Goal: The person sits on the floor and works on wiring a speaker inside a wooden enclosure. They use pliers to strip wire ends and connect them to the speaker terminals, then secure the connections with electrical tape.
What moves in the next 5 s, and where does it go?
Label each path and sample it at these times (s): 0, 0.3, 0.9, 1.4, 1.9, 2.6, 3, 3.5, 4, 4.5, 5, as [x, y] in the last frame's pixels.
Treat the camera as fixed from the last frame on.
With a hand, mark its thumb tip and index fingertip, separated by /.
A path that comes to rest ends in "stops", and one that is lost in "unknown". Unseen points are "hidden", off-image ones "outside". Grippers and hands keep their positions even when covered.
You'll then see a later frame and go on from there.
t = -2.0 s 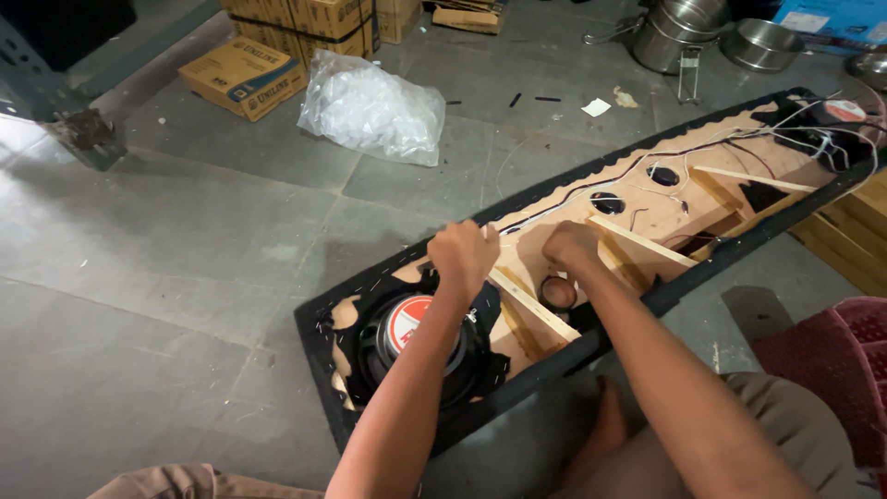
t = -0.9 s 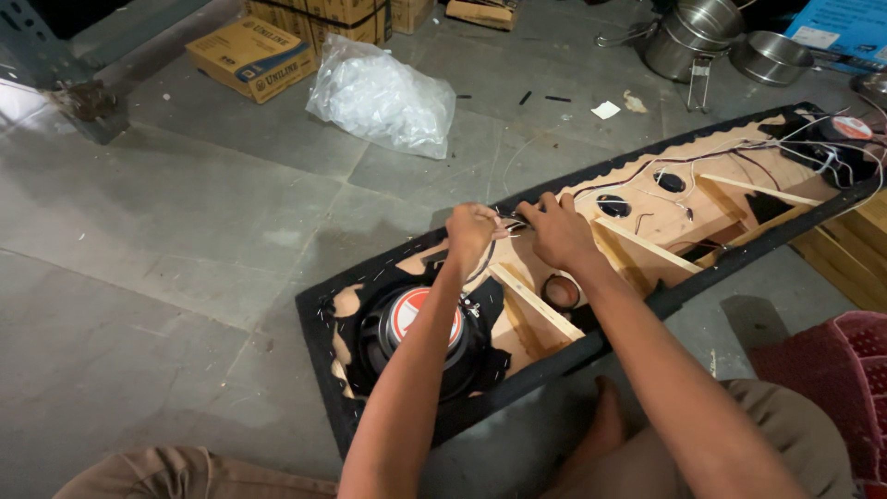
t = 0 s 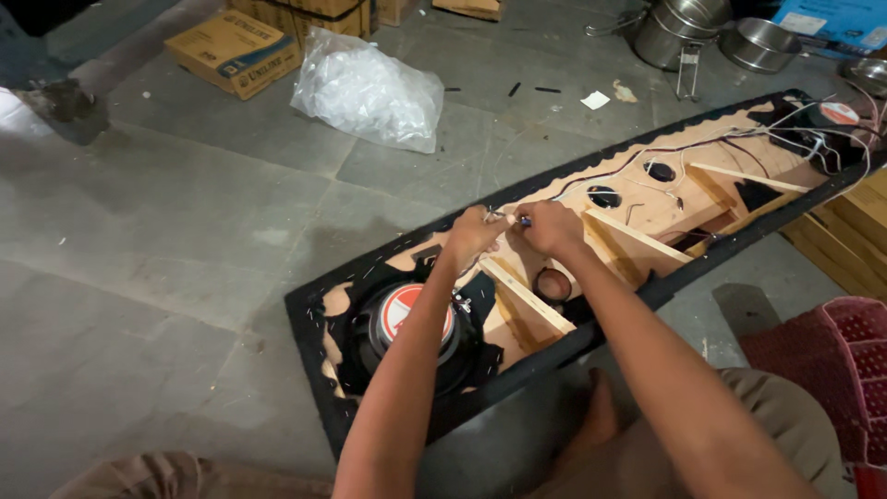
blue-handled wire stripping pliers: [523, 220] [522, 220] [558, 191] [535, 221] hidden hidden [555, 268] stops
black and white speaker wires: [496, 220] [497, 217] [503, 222] [473, 238] [484, 239] stops
left hand: [512, 219]/[496, 227] [514, 219]/[491, 228] [510, 220]/[496, 225] [452, 201]/[439, 204] [474, 231]/[469, 223] [469, 202]/[473, 184] [465, 212]/[469, 209] [475, 217]/[479, 211] [476, 223]/[474, 214] [486, 224]/[475, 215] [473, 220]/[479, 221]
right hand: [519, 230]/[516, 218] [511, 228]/[514, 222] [537, 207]/[540, 204] [538, 242]/[556, 222] [496, 241]/[498, 230] [495, 228]/[494, 221] [496, 224]/[494, 222] [492, 229]/[490, 228] [494, 221]/[492, 217] [494, 217]/[492, 221] [486, 232]/[486, 229]

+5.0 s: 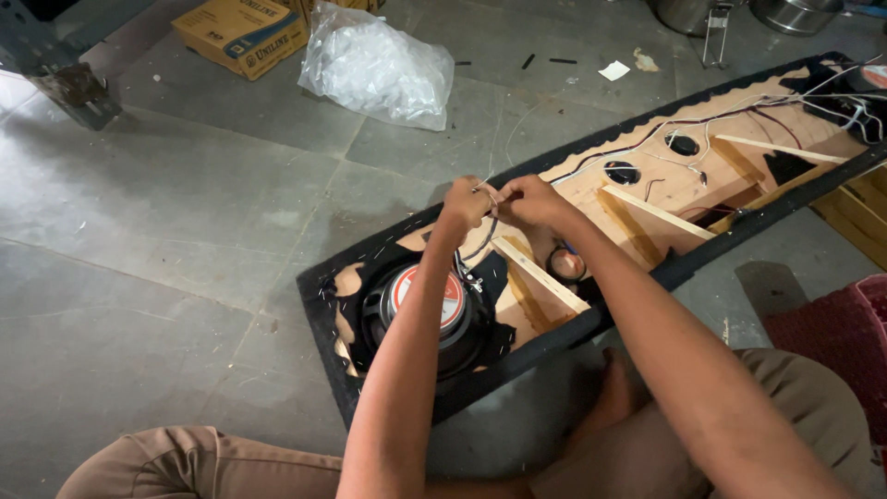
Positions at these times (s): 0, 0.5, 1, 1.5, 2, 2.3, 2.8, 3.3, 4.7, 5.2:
black and white speaker wires: [495, 215] [495, 210] [497, 209] [500, 208] [505, 205] [504, 213] [496, 207] [505, 202] [499, 199] [499, 196]
left hand: [486, 196]/[492, 197] [479, 191]/[482, 188] [491, 194]/[497, 193] [496, 194]/[498, 194] [505, 205]/[508, 201] [506, 210]/[507, 202] [496, 210]/[503, 206] [496, 208]/[504, 199] [496, 198]/[497, 189] [497, 195]/[497, 188]
right hand: [499, 208]/[499, 206] [505, 200]/[504, 200] [506, 196]/[502, 201] [516, 192]/[512, 175] [540, 205]/[522, 194] [516, 212]/[512, 205] [505, 213]/[507, 203] [520, 202]/[522, 205] [522, 204]/[514, 191] [526, 199]/[520, 181]

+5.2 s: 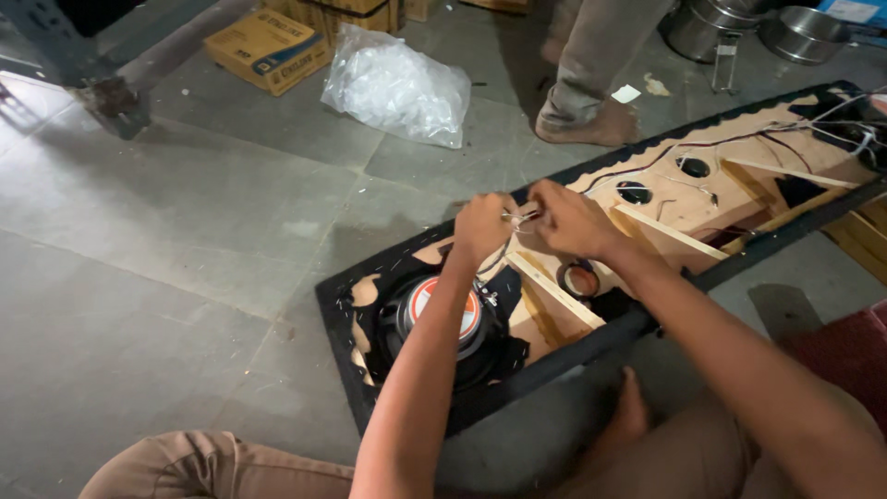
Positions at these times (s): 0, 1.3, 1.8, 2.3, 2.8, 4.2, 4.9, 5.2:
right hand: [543, 223]/[537, 206] [531, 216]/[523, 224] [532, 225]/[528, 212] [545, 222]/[540, 216] [534, 221]/[531, 228] [534, 219]/[532, 222] [531, 225]/[536, 215] [538, 225]/[534, 224]

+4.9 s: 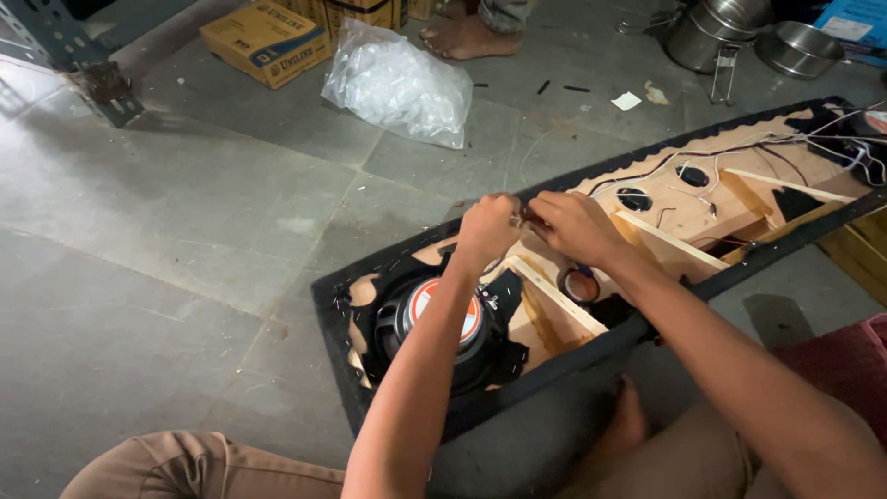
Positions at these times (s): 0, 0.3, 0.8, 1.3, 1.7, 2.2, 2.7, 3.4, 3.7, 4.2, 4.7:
right hand: [533, 227]/[538, 217] [539, 227]/[534, 226] [541, 225]/[535, 214] [551, 216]/[545, 205] [528, 217]/[533, 219] [542, 216]/[535, 203] [534, 223]/[529, 213] [545, 228]/[528, 205] [535, 228]/[533, 220] stops

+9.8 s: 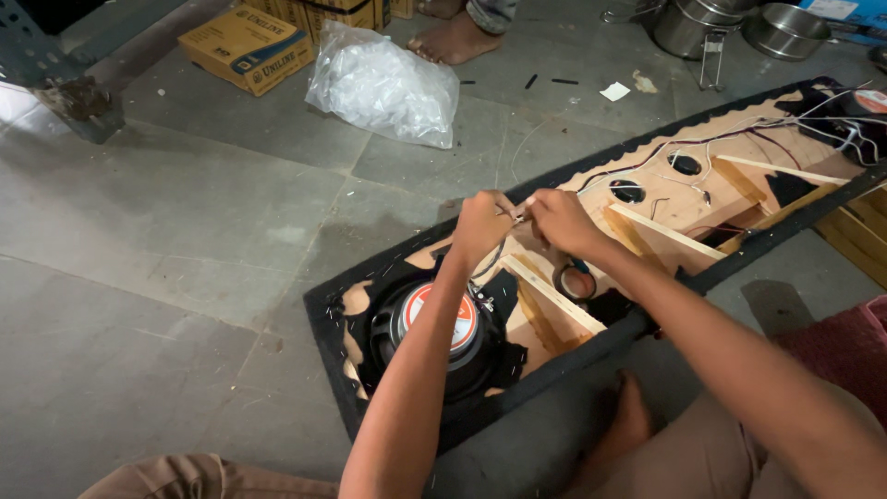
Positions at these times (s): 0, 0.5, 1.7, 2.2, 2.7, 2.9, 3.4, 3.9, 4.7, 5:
left hand: [505, 211]/[508, 209] [481, 202]/[490, 191] [502, 208]/[505, 210] [511, 211]/[509, 214] [513, 216]/[514, 213] [511, 216]/[514, 212] [515, 214]/[517, 217] [517, 216]/[518, 217] [515, 227]/[514, 228] [510, 230]/[510, 225]
right hand: [532, 205]/[530, 213] [529, 226]/[521, 215] [529, 219]/[525, 211] [525, 212]/[527, 208] [530, 212]/[526, 213] [531, 220]/[527, 220] [529, 215]/[524, 208] [529, 211]/[525, 205] [526, 228]/[517, 213] [529, 223]/[526, 215]

